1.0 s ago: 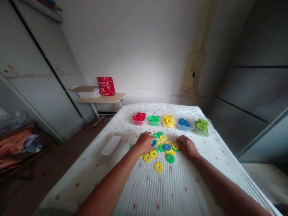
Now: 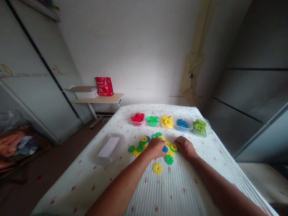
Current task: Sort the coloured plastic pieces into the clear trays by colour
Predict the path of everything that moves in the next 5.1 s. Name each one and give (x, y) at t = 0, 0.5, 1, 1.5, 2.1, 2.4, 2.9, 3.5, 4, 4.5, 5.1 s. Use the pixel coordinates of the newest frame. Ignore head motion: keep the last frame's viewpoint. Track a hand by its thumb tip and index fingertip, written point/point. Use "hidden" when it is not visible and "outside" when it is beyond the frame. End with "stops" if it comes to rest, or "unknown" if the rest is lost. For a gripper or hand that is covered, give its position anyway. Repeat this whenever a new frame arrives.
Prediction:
blue plastic disc: (165, 149) (165, 149) (164, 149) (163, 149) (163, 149) (175, 129) hidden hidden hidden hidden hidden
blue plastic disc: (166, 150) (166, 150) (164, 150) (163, 151) (163, 151) (176, 130) hidden hidden hidden hidden hidden
left hand: (163, 152)/(165, 148) (163, 152)/(164, 150) (162, 153)/(165, 144) (137, 145)/(140, 143) (138, 146)/(141, 144) (137, 146)/(141, 144) (145, 148)/(148, 141) (142, 149)/(145, 149) (141, 148)/(144, 148) (150, 157)/(154, 148) (149, 154)/(151, 152)
right hand: (176, 142)/(174, 144) (187, 133)/(182, 136) (176, 140)/(175, 140) (164, 153)/(161, 148) (164, 153)/(161, 148) (174, 132)/(174, 128) (171, 138)/(170, 138) (169, 140)/(169, 144) stops

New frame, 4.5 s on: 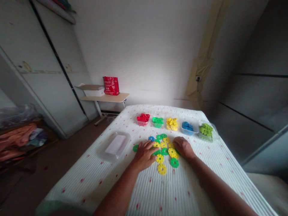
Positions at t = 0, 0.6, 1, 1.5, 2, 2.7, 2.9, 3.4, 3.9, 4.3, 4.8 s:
blue plastic disc: (151, 139) (151, 139) (151, 139) (151, 139) (151, 139) (183, 122) hidden hidden hidden hidden hidden
left hand: (155, 157)/(160, 149) (154, 154)/(156, 152) (157, 160)/(160, 152) (156, 157)/(157, 155) (144, 144)/(146, 146) (143, 145)/(145, 147) (145, 147)/(147, 145) (148, 150)/(152, 146) stops
right hand: (174, 142)/(174, 147) (174, 142)/(174, 146) (174, 142)/(175, 147) (174, 142)/(174, 146) (153, 139)/(152, 135) (180, 123)/(179, 120) (183, 126)/(181, 124) (185, 148)/(181, 144) (180, 146)/(179, 144) (178, 145)/(177, 142) (180, 144)/(179, 143)

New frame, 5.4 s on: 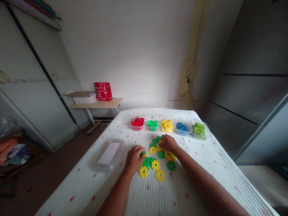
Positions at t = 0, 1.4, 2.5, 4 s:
yellow plastic disc: (161, 142) (167, 146) hidden hidden
right hand: (161, 144)/(161, 141) (167, 148)/(166, 144) (181, 146)/(179, 146) (178, 156)/(175, 153)

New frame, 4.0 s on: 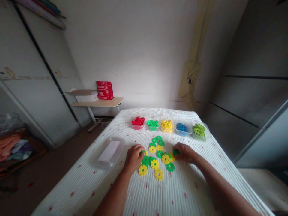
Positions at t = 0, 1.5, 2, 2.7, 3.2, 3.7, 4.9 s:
yellow plastic disc: (153, 149) (153, 149) (153, 148) (161, 146) (160, 143) (160, 139) hidden
yellow plastic disc: (159, 148) (159, 148) (159, 148) (162, 147) (161, 144) (161, 140) hidden
green plastic disc: (176, 152) (168, 156) stops
left hand: (142, 153)/(145, 151) (151, 153)/(153, 147) (152, 152)/(153, 147) (162, 150)/(159, 147) (163, 151)/(160, 147) (160, 143)/(159, 143) (137, 148)/(142, 146)
right hand: (177, 156)/(174, 153) (176, 144)/(176, 148) (176, 144)/(176, 148) (176, 144)/(176, 148) (176, 144)/(176, 147) (177, 144)/(176, 147) (166, 144)/(165, 142)

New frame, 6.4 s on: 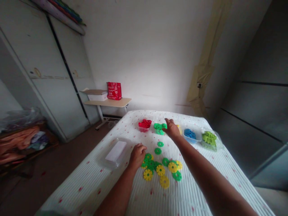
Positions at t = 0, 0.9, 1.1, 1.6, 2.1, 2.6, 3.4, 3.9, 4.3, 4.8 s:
yellow plastic disc: (161, 170) (161, 170) (161, 170) (161, 170) (161, 170) (161, 170) (160, 168) (165, 162) (173, 166) (172, 167)
green plastic disc: (160, 144) (161, 145) (162, 146) (157, 149) (159, 128) hidden hidden hidden hidden hidden
green plastic disc: (158, 151) (158, 151) (158, 151) (156, 151) (159, 129) hidden hidden hidden hidden hidden
left hand: (142, 151)/(147, 150) (142, 151)/(147, 150) (142, 151)/(147, 150) (142, 151)/(147, 150) (142, 151)/(147, 151) (145, 152)/(149, 151) (159, 175)/(163, 166) (164, 168)/(167, 160) (171, 170)/(174, 164) (170, 170)/(175, 166)
right hand: (164, 129)/(164, 122) (163, 149)/(159, 145) (163, 149)/(161, 146) (158, 156)/(156, 149) (159, 132)/(158, 128) (178, 148)/(176, 148) (185, 153)/(184, 156) stops

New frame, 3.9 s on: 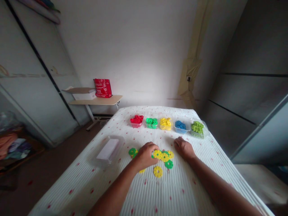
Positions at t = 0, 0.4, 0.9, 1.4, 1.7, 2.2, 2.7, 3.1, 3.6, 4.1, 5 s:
yellow plastic disc: (158, 154) (165, 156) (164, 157) (163, 132) (164, 123) hidden hidden hidden hidden hidden hidden
yellow plastic disc: (165, 157) (165, 157) (165, 158) (164, 132) (165, 124) hidden hidden hidden hidden hidden hidden
green plastic disc: (158, 154) (158, 154) (158, 154) (158, 154) (158, 154) (158, 154) (158, 154) (158, 154) (157, 154) (153, 122) hidden
green plastic disc: (166, 153) (166, 153) (166, 153) (166, 153) (166, 153) (166, 155) (167, 152) (166, 149) (157, 153) (153, 123) (142, 141)
left hand: (156, 160)/(159, 152) (163, 160)/(166, 155) (162, 161)/(167, 156) (163, 134)/(165, 129) (161, 125)/(163, 121) (134, 149)/(138, 147) stops
right hand: (176, 143)/(176, 146) (176, 143)/(176, 146) (176, 143)/(176, 146) (176, 143)/(176, 146) (176, 143)/(176, 146) (167, 159)/(163, 151) (166, 157)/(164, 152) (164, 151)/(163, 148) (158, 158)/(156, 155) (152, 124)/(151, 119) (156, 143)/(152, 139)

